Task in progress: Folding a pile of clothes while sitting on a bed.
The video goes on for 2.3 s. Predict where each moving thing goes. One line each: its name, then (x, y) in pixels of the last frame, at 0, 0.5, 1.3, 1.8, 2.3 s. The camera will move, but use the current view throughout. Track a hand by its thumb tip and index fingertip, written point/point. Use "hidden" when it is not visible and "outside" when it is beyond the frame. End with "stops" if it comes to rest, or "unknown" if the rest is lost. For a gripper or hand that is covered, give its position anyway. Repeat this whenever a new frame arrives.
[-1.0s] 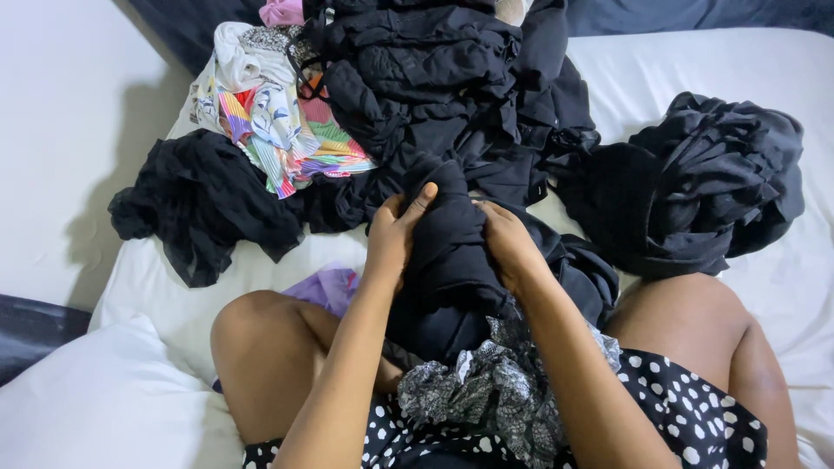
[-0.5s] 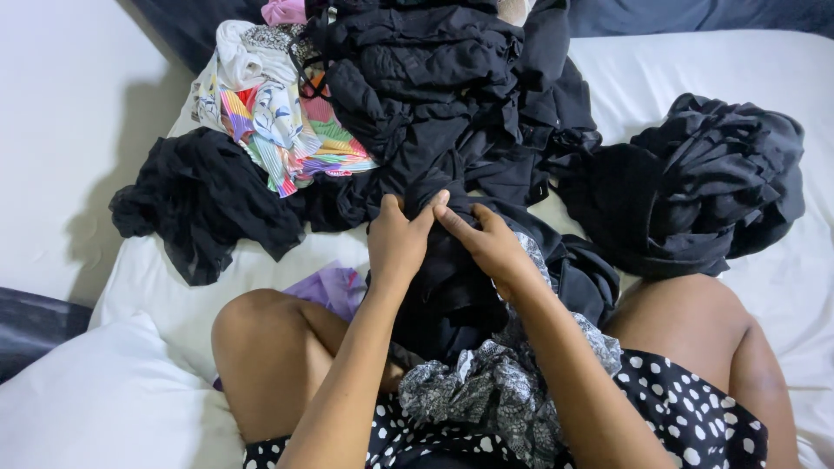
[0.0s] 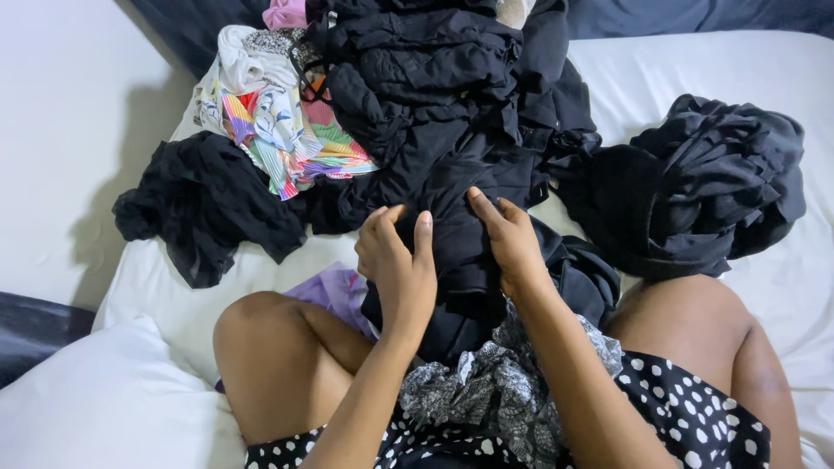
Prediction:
black garment: (459, 241) (466, 249) (468, 268) stops
left hand: (429, 219)/(397, 209) (447, 211)/(444, 210) (461, 221)/(472, 240) (495, 236)/(463, 193) (502, 263)/(476, 214)
right hand: (474, 192)/(467, 202) (489, 188)/(471, 204) (512, 234)/(510, 238) (511, 231)/(494, 239) (506, 251)/(512, 247)

